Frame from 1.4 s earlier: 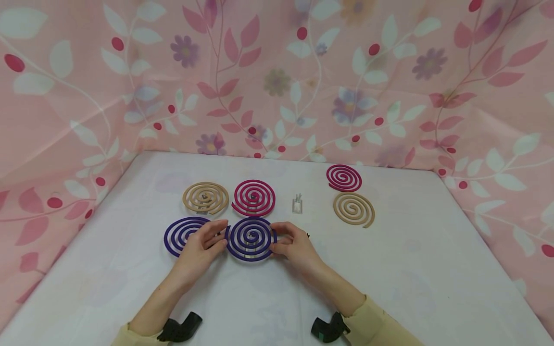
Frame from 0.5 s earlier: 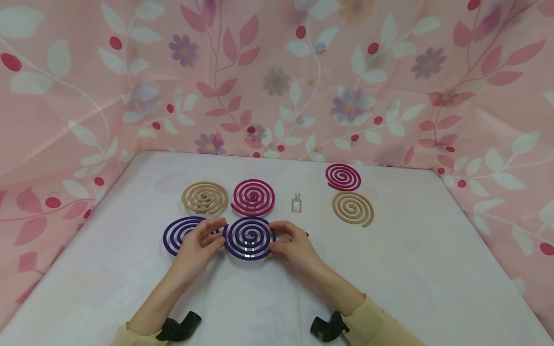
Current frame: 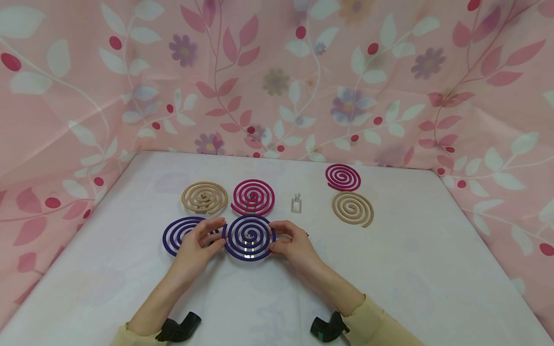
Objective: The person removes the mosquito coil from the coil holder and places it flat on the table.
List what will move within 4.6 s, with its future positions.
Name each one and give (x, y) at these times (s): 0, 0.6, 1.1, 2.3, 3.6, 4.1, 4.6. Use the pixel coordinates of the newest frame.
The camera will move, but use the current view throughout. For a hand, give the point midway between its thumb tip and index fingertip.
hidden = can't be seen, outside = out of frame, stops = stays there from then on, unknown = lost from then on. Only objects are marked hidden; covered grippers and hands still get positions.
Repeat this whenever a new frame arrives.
purple mosquito coil: (250, 237) (251, 235) (258, 228) (324, 209) (356, 216) (358, 223) (359, 230)
left hand: (221, 231) (222, 230) (231, 228) (300, 207) (334, 215) (335, 221) (338, 224)
right hand: (266, 238) (270, 234) (278, 228) (347, 208) (379, 214) (379, 220) (379, 227)

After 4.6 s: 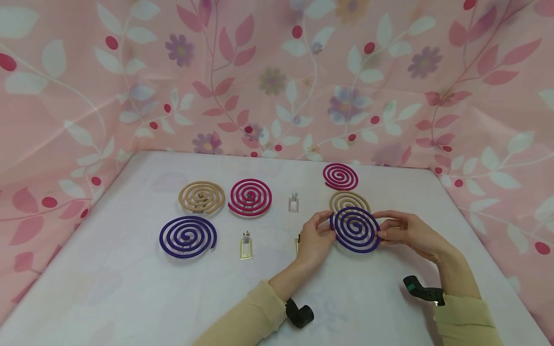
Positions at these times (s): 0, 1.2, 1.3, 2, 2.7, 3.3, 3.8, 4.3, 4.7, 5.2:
purple mosquito coil: (355, 229) (358, 245) stops
left hand: (334, 223) (335, 233) (335, 233) (335, 234) (337, 234) (338, 234) (337, 234) (311, 224) (241, 208) (223, 203)
right hand: (375, 226) (378, 238) (378, 238) (376, 238) (376, 236) (375, 236) (377, 232) (358, 205) (316, 185) (276, 180)

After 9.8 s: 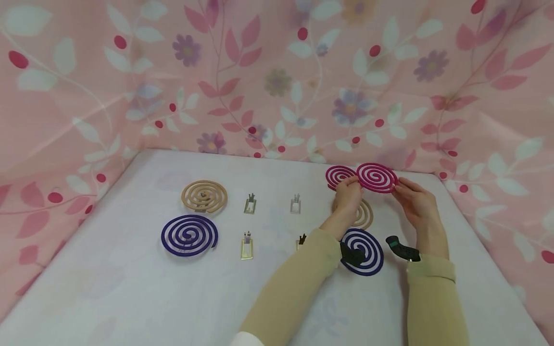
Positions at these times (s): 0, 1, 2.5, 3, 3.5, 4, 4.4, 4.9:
magenta mosquito coil: (377, 178) (381, 189) (379, 185) stops
left hand: (359, 181) (370, 192) (374, 195) (360, 187) (278, 193) (181, 188) (166, 190) (174, 193)
right hand: (399, 180) (402, 191) (400, 189) (388, 165) (342, 164) (273, 165) (248, 164) (226, 186)

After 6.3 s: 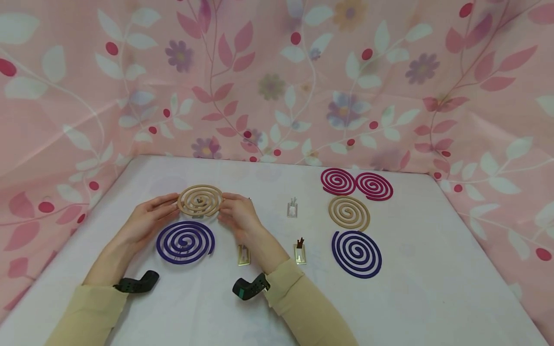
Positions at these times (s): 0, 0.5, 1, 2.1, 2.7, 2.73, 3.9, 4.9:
beige mosquito coil: (200, 201) (200, 199) (200, 196) (203, 192) (223, 192) (225, 193) (301, 190) (372, 192)
left hand: (172, 201) (171, 199) (172, 196) (174, 192) (195, 194) (197, 194) (278, 190) (352, 193)
right hand: (217, 200) (216, 199) (217, 198) (221, 193) (246, 191) (247, 191) (323, 189) (394, 194)

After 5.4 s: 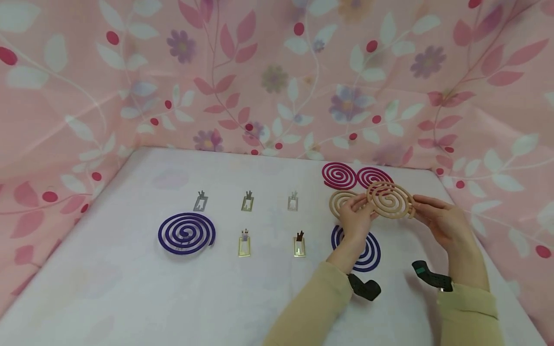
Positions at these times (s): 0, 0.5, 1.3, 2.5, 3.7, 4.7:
beige mosquito coil: (390, 200) (394, 203) (392, 208) (391, 212) stops
left hand: (371, 198) (377, 204) (373, 209) (380, 214) (378, 214) (358, 195)
right hand: (416, 200) (418, 205) (416, 210) (410, 208) (408, 208) (402, 177)

